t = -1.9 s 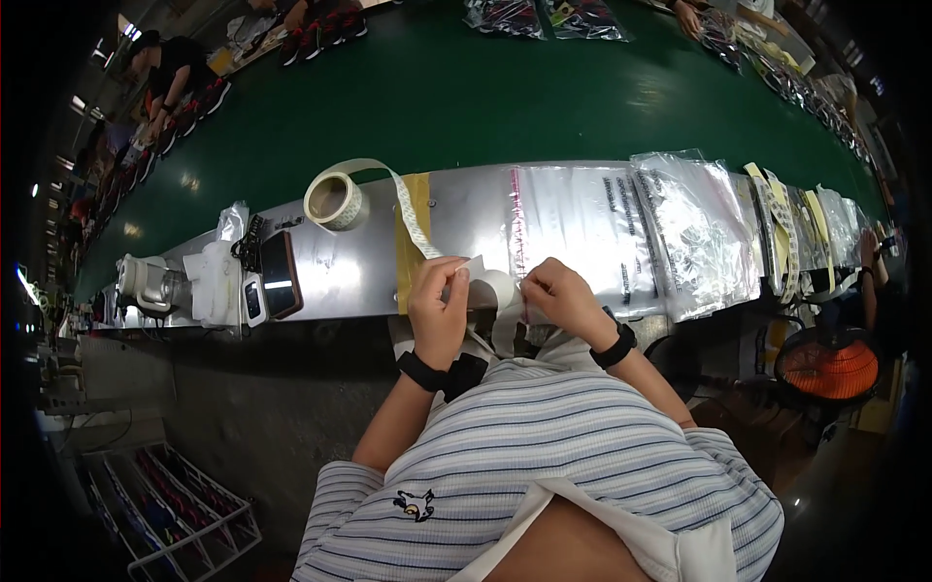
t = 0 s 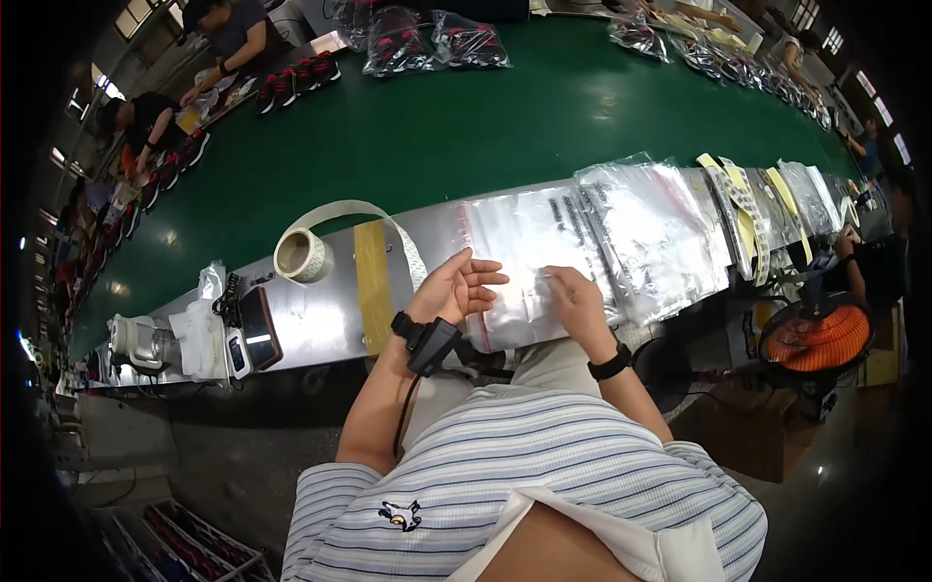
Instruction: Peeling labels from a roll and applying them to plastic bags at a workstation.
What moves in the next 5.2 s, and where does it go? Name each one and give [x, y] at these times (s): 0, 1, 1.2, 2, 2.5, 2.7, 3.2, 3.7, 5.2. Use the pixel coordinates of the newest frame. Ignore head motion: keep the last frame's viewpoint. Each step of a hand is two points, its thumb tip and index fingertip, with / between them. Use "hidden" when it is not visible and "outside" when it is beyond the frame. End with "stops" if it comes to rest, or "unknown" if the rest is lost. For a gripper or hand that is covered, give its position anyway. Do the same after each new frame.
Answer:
clear plastic bag: [533, 262] [641, 237] [641, 237] [641, 237] [641, 237] [641, 237] [641, 237] hidden hidden
clear plastic bag: hidden [527, 266] [527, 266] [526, 260] [534, 256] [536, 260] [529, 262] [657, 239] [652, 237]
small white label: hidden hidden hidden hidden hidden [527, 252] [546, 273] hidden hidden
left hand: [467, 249]/[499, 264] [438, 316]/[418, 281] [423, 328]/[395, 298] [500, 335]/[486, 302] [512, 318]/[501, 295] [522, 259]/[540, 262] [535, 243]/[560, 259] [400, 300]/[380, 273] [420, 315]/[423, 310]
right hand: [547, 286]/[545, 273] [458, 324]/[454, 317] [451, 326]/[449, 324] [506, 287]/[521, 275] [541, 278]/[546, 279] [539, 277]/[542, 279] [546, 292]/[550, 277] [703, 273]/[701, 281] [473, 326]/[479, 322]

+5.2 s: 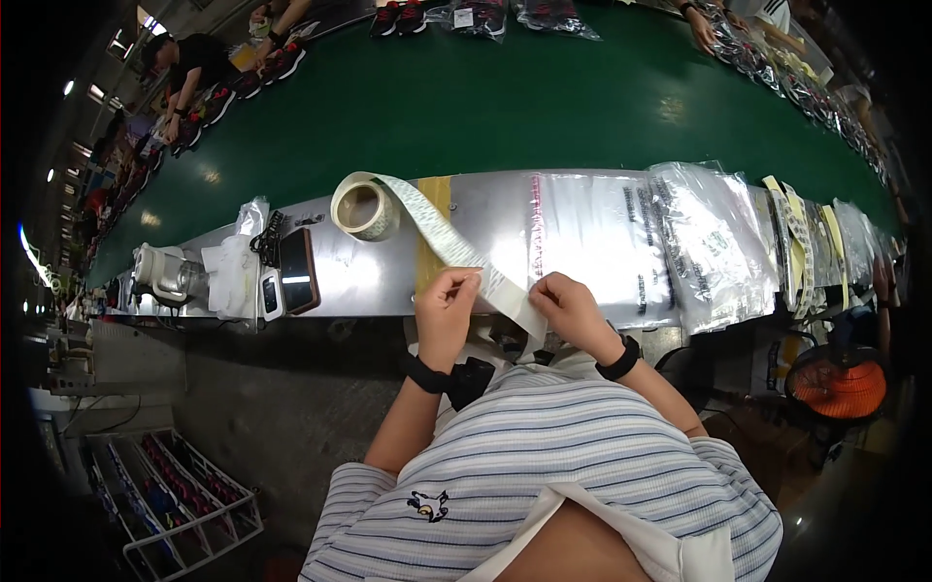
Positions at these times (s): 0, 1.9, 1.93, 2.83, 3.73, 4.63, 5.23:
clear plastic bag: [600, 247] [599, 250] [600, 249] [715, 240] stops
small white label: hidden hidden hidden hidden hidden [480, 295] [552, 274]
left hand: [481, 282]/[484, 276] [544, 215]/[569, 222] [534, 213]/[561, 217] [450, 315]/[439, 309] [477, 320]/[488, 322] [479, 295]/[480, 296] [552, 310]/[539, 275]
right hand: [531, 301]/[536, 298] [618, 278]/[627, 257] [630, 268]/[638, 253] [557, 289]/[562, 284] [720, 299]/[733, 288] [510, 308]/[517, 307] [620, 265]/[625, 268]

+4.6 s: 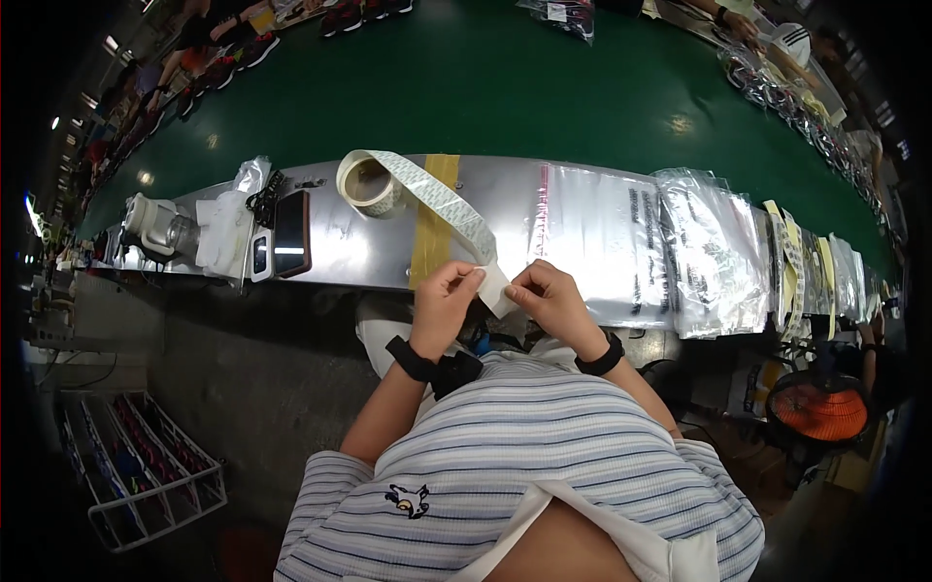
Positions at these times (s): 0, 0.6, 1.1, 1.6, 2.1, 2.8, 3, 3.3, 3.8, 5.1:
clear plastic bag: [601, 244] [603, 243] [609, 240] [670, 254] [715, 258] stops
small white label: [481, 274] [553, 264] [599, 258] hidden hidden hidden hidden hidden hidden hidden
small white label: hidden hidden hidden hidden hidden hidden hidden [459, 267] [458, 261] [526, 240]
left hand: [479, 273]/[480, 275] [550, 298]/[540, 262] [603, 240]/[603, 250] [481, 241]/[492, 239] [505, 265]/[501, 237] [482, 275]/[473, 253] [503, 285]/[499, 279] [435, 254]/[450, 247] [466, 274]/[472, 250] [510, 232]/[535, 227]
right hand: [509, 291]/[515, 291] [620, 265]/[624, 268] [644, 258]/[638, 260] [716, 279]/[709, 279] [650, 290]/[651, 294] [511, 294]/[509, 292] [506, 287]/[505, 284] [526, 285]/[526, 282] [507, 270]/[504, 272] [594, 257]/[602, 258]

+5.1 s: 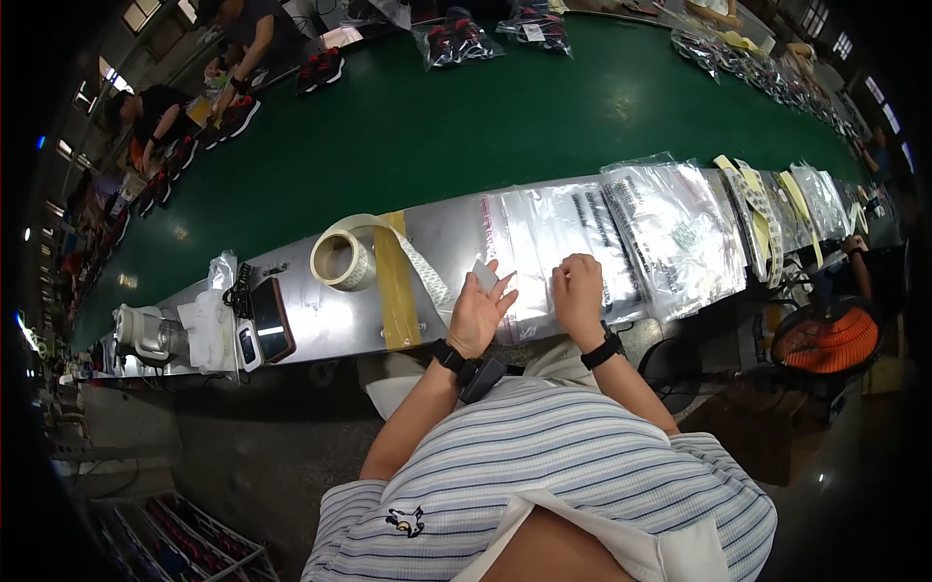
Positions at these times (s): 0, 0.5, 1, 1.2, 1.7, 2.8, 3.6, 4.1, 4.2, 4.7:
clear plastic bag: [561, 258] [562, 254] [557, 258] [572, 255] [675, 233] [679, 237] [679, 237] [679, 237] hidden hidden
clear plastic bag: hidden hidden hidden hidden [561, 261] [561, 261] [564, 253] [569, 255] [623, 239] [670, 236]
small white label: [485, 275] [521, 250] [538, 233] [494, 249] [484, 278] [520, 261] [557, 279] hidden hidden hidden
left hand: [467, 272]/[491, 259] [505, 240]/[556, 245] [528, 228]/[573, 237] [484, 239]/[551, 246] [465, 274]/[495, 271] [504, 251]/[519, 254] [557, 263]/[561, 258] [465, 277]/[503, 280] [440, 302]/[465, 298] [444, 305]/[432, 276]
right hand: [555, 272]/[563, 271] [552, 273]/[555, 273] [575, 289]/[585, 260] [578, 296]/[584, 269] [653, 263]/[665, 257] [551, 281]/[571, 274] [575, 277]/[576, 274] [617, 269]/[616, 267] [682, 257]/[675, 257] [613, 310]/[613, 310]

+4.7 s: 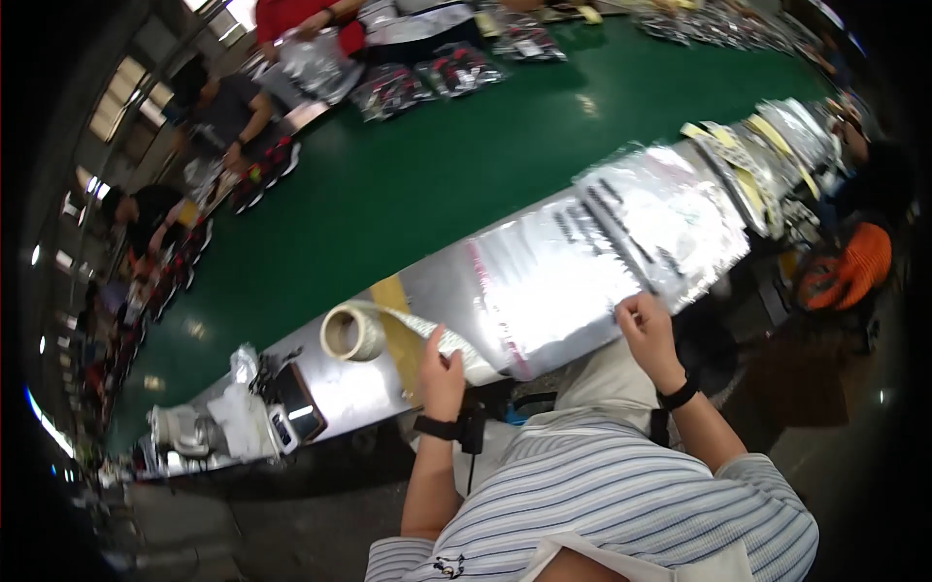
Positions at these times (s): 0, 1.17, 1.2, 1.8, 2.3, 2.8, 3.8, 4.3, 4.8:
clear plastic bag: [549, 284] [549, 284] [549, 284] [549, 284] [555, 286] [559, 286] [568, 280] [571, 273] [622, 250]
left hand: [460, 353]/[442, 328] [468, 392]/[461, 375] [481, 391]/[471, 372] [482, 379]/[490, 369] [550, 385]/[520, 332] [546, 311]/[561, 297] [464, 387]/[481, 379] [450, 425]/[447, 420] [469, 401]/[475, 399]
right hand: [621, 317]/[622, 317] [523, 366]/[523, 368] [514, 368]/[513, 369] [500, 380]/[518, 382] [539, 319]/[550, 305] [575, 305]/[579, 303] [624, 262]/[624, 263] [618, 306]/[626, 271] [531, 343]/[521, 344]

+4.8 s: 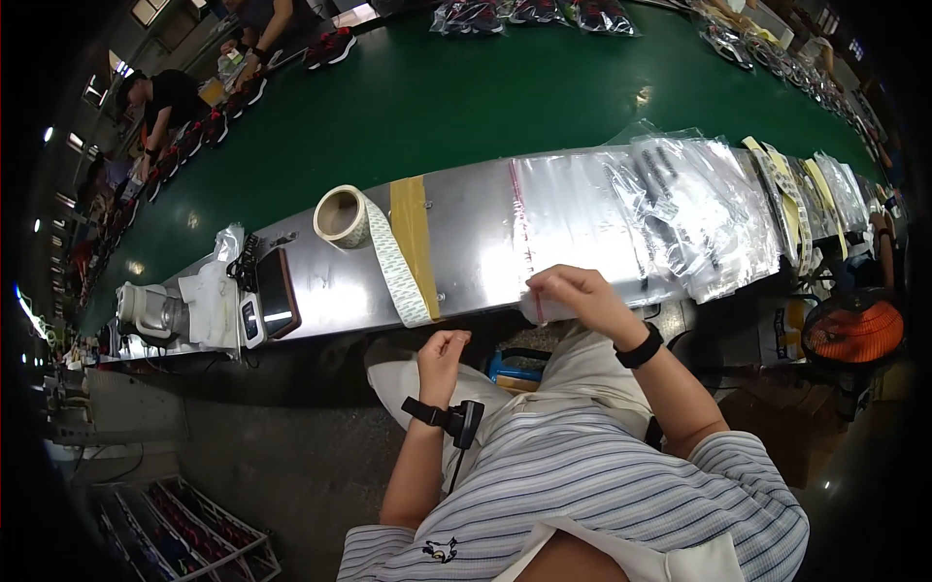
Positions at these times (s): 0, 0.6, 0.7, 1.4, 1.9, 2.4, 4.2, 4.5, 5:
clear plastic bag: [673, 214] [709, 217] stops
clear plastic bag: [580, 233] [580, 233] [580, 233] [580, 233] [580, 233] [580, 233] [584, 235] [593, 231] [588, 216]
small white label: hidden hidden hidden hidden hidden [443, 331] [504, 261] [542, 236] [598, 199]
left hand: [459, 334]/[465, 334] [432, 336]/[429, 326] [443, 335]/[442, 327] [462, 318]/[464, 310] [479, 337]/[475, 326] [423, 325]/[456, 305] [543, 326]/[513, 268] [584, 271]/[582, 232] [574, 198]/[598, 227]
right hand: [551, 283]/[538, 283] [722, 252]/[744, 245] [730, 259]/[753, 254] [500, 346]/[493, 343] [486, 335]/[490, 336] [497, 335]/[495, 335] [596, 262]/[607, 266] [603, 268]/[609, 268] [637, 238]/[636, 242]

